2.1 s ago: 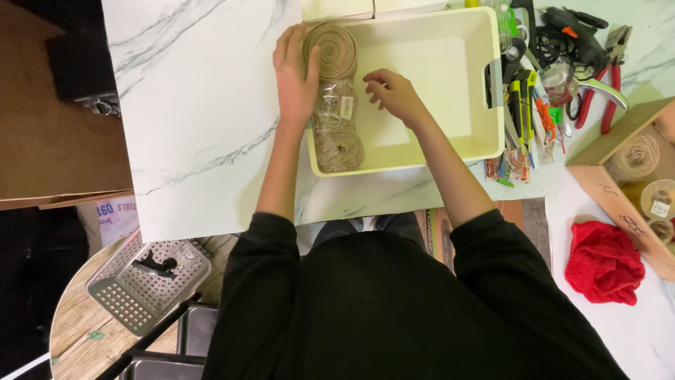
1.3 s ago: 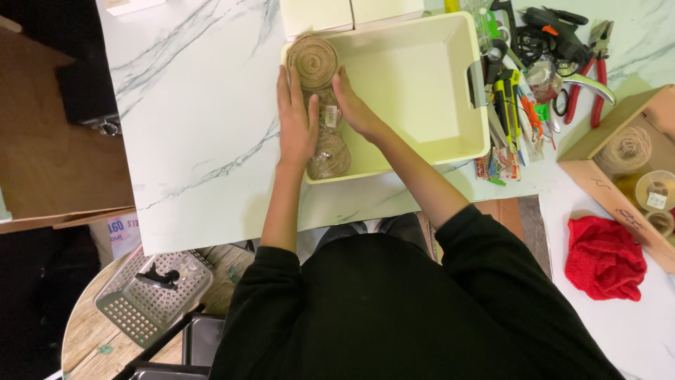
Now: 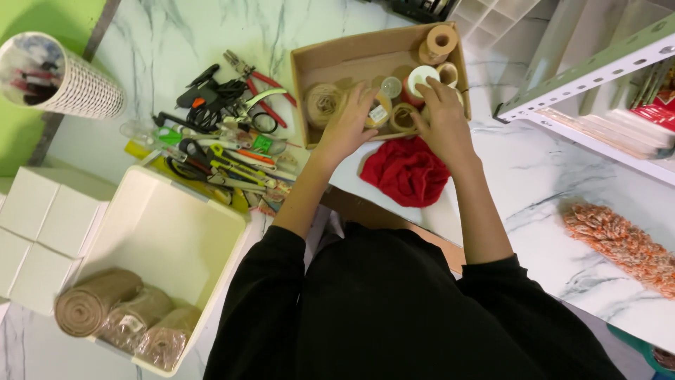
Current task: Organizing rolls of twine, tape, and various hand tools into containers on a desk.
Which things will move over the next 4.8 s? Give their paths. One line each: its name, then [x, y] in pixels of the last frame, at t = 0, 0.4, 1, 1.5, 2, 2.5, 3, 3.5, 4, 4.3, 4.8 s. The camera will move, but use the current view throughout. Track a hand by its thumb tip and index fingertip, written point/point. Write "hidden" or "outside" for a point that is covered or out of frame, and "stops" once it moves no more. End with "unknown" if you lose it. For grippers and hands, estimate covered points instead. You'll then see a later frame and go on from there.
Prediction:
gold thread spool: [377, 110] [375, 112] [310, 130] [192, 215] [135, 274] [151, 249] [143, 258] [134, 267] stops
red canister with white lid: [421, 83] [415, 95] [358, 93] [220, 172] [165, 237] [173, 235] [177, 240] [154, 281] [149, 284] [158, 294] [158, 294]
left hand: [376, 134]/[377, 88] [384, 126]/[380, 75] [285, 116]/[302, 107] [145, 232]/[156, 202] [139, 279]/[70, 289] [150, 262]/[120, 249] [145, 259]/[126, 247] [114, 314]/[94, 298] [133, 317]/[102, 310] [151, 300]/[123, 290] [246, 212]/[233, 193]
right hand: [414, 117]/[420, 85] [416, 110]/[420, 69] [351, 105]/[365, 63] [191, 200]/[174, 166] [148, 268]/[118, 248] [162, 262]/[131, 245] [169, 263]/[142, 250] [151, 307]/[127, 292] [144, 311]/[117, 295] [159, 293]/[130, 275] [244, 211]/[230, 184]

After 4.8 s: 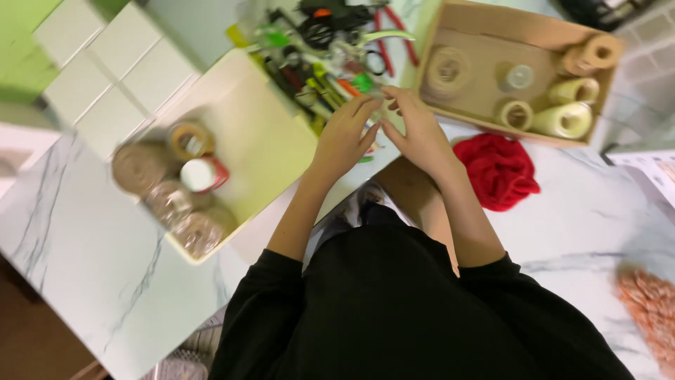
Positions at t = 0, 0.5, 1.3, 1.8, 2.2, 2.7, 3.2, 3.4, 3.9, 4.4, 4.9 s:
red canister with white lid: [204, 173] [204, 173] [204, 173] [204, 173] [204, 173] [204, 173] [204, 173] [204, 173] [204, 173] [204, 173] [257, 186]
small clear plastic tube: [517, 77] [517, 77] [568, 93] [464, 55] [417, 82] [357, 117] [273, 199] [249, 229] [231, 250] [255, 218] [287, 181]
ball of jute twine: [447, 72] [447, 72] [447, 72] [477, 80] [477, 66] [404, 83] [277, 171] [272, 206] [258, 232] [238, 256] [238, 256]
left hand: [379, 128]/[379, 102] [560, 123]/[580, 104] [566, 106]/[572, 83] [483, 58]/[473, 38] [430, 92]/[427, 65] [380, 110]/[369, 102] [289, 190]/[277, 186] [261, 219]/[243, 216] [235, 243]/[221, 246] [269, 221]/[242, 211] [248, 202]/[243, 182]
right hand: [381, 125]/[385, 91] [597, 138]/[623, 127] [575, 136]/[583, 130] [493, 112]/[506, 60] [478, 95]/[501, 25] [392, 120]/[412, 48] [296, 190]/[255, 148] [299, 214]/[259, 171] [284, 232]/[272, 189] [275, 224]/[246, 207] [290, 193]/[280, 172]

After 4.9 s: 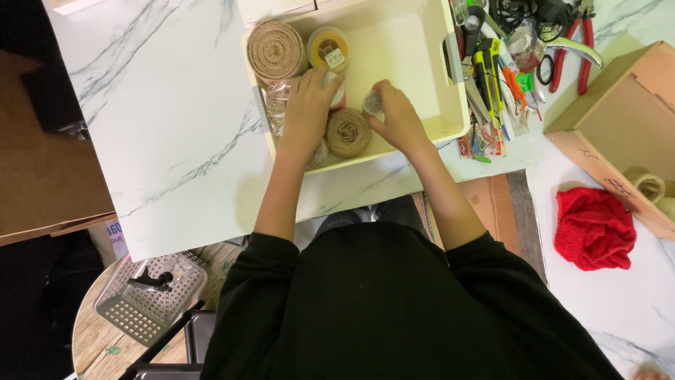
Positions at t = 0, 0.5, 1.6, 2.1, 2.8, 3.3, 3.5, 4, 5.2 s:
gold thread spool: [329, 50] [329, 50] [329, 102] [326, 112] stops
red canister with white lid: [334, 91] [337, 93] [296, 64] [318, 52] [321, 52] [323, 51] [323, 50] [319, 43] [336, 74]
small clear plastic tube: [373, 103] [370, 110] [335, 91] [346, 102] [327, 129] [340, 116] [345, 111] [359, 98] [376, 93]
left hand: [325, 99]/[339, 74] [342, 110]/[333, 67] [306, 72]/[269, 40] [329, 67]/[304, 24] [332, 67]/[309, 28] [334, 69]/[312, 24] [335, 67]/[312, 24] [333, 59]/[304, 15] [337, 96]/[340, 59]
right hand: [368, 116]/[375, 89] [366, 124]/[372, 97] [329, 90]/[334, 80] [341, 116]/[345, 88] [328, 142]/[316, 111] [331, 132]/[322, 107] [333, 131]/[318, 105] [350, 112]/[368, 83] [367, 102]/[385, 78]

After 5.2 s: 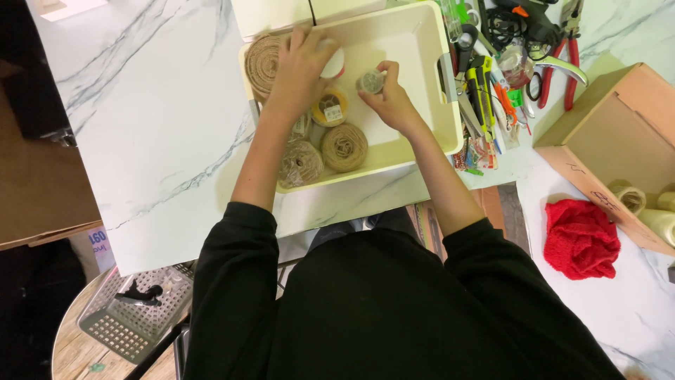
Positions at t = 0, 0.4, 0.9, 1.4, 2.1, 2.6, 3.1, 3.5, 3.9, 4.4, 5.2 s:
red canister with white lid: [331, 60] [328, 59] [286, 43] stops
small clear plastic tube: [370, 82] [347, 53] [331, 31] [330, 17] [309, 29] stops
tape roll with twine inside: [629, 197] [629, 197] [629, 197] [629, 197] [629, 197] [629, 197] outside outside outside outside outside
left hand: [332, 83]/[336, 45] [317, 68]/[331, 39] [324, 65]/[328, 36] [326, 59]/[325, 41] [450, 104]/[462, 88] [604, 237]/[621, 234] [588, 245]/[597, 245] [599, 237]/[617, 230] [629, 238]/[647, 229] [641, 231]/[636, 230] [644, 211]/[653, 197]
right hand: [361, 92]/[380, 68] [341, 61]/[353, 38] [337, 56]/[347, 18] [329, 26]/[327, 7] [448, 109]/[468, 63] [634, 259]/[654, 249] [667, 318]/outside outside [659, 262]/outside [667, 251]/outside [642, 237]/[648, 226]

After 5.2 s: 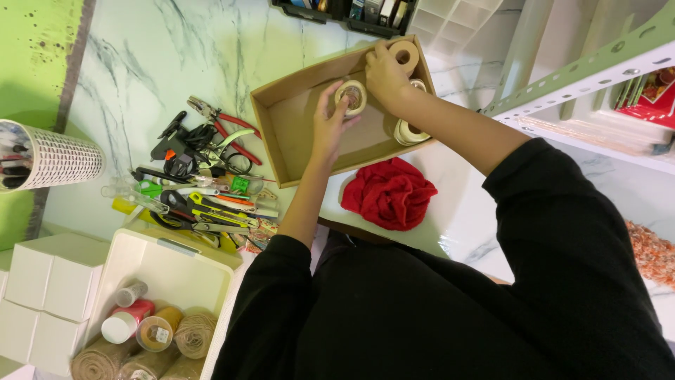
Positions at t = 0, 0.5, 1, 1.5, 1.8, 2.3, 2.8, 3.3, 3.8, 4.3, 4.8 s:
tape roll with twine inside: [350, 97] [347, 101] [318, 110] [206, 187] [150, 266] [142, 346] [157, 341] [174, 312] [183, 287] [185, 282] [186, 288]
brown cardboard twine spool: [402, 57] [405, 59] [353, 96] [239, 187] [189, 246] [159, 281] [147, 289] [150, 295] stops
left hand: [347, 99]/[342, 83] [343, 103]/[338, 86] [309, 116]/[304, 99] [186, 213]/[175, 196] [123, 304]/[109, 293] outside outside/[110, 379] [152, 343]/[144, 336] [171, 336]/[162, 329] [165, 343]/[158, 334] [167, 319]/[156, 306]
right hand: [390, 88]/[384, 77] [393, 84]/[390, 77] [358, 90]/[360, 90] [244, 189]/[245, 179] [183, 243]/[191, 234] [155, 271]/[165, 273] [139, 279]/[154, 280] [164, 360]/[113, 353] [178, 315]/[142, 316] [182, 311]/[158, 301] [177, 322]/[146, 306]

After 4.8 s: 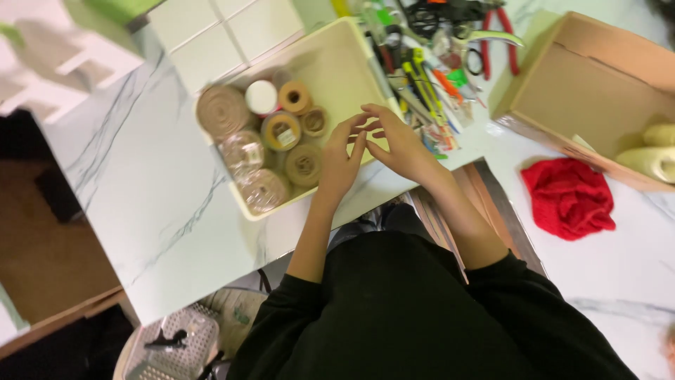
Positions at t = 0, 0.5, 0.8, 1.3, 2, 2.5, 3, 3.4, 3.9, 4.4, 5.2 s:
cream ribbon roll: [658, 164] [658, 164] outside outside outside [674, 144] [633, 137] [632, 165] [670, 107] [655, 154] [662, 138]
left hand: [363, 134]/[363, 115] [558, 144]/[572, 131] [657, 171]/outside outside outside outside outside outside/[660, 175] outside outside outside
right hand: [366, 145]/[363, 107] [596, 156]/[617, 137] outside outside outside outside/[673, 187] outside outside outside outside outside

